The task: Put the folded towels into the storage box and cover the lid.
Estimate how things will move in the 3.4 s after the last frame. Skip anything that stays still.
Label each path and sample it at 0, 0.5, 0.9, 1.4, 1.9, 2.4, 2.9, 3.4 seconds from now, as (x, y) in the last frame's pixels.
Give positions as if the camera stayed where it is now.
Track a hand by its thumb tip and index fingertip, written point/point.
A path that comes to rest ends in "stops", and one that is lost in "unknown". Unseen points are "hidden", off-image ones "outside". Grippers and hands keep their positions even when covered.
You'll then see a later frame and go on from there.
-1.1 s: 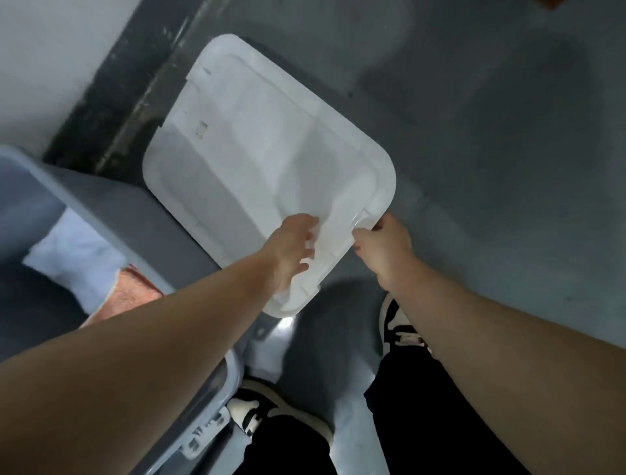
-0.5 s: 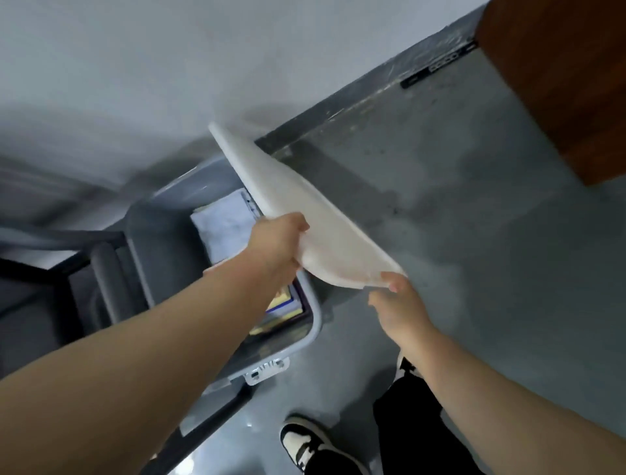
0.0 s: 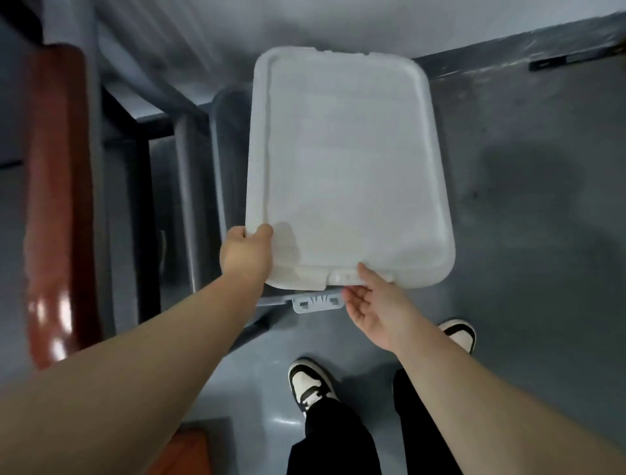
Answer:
white plastic storage box lid: (347, 168) (313, 171) (310, 174) (310, 171) (308, 190) stops
left hand: (262, 228)/(261, 237) (238, 269)/(219, 257) (249, 258)/(231, 273) (267, 258)/(231, 272) (264, 196)/(228, 166) (277, 161)/(248, 101) stops
right hand: (353, 268)/(347, 277) (323, 280)/(325, 301) (314, 275)/(321, 292) (311, 280)/(312, 286) (285, 169)/(291, 171) (278, 102)/(300, 69) (276, 101)/(290, 62) (285, 111)/(292, 63)

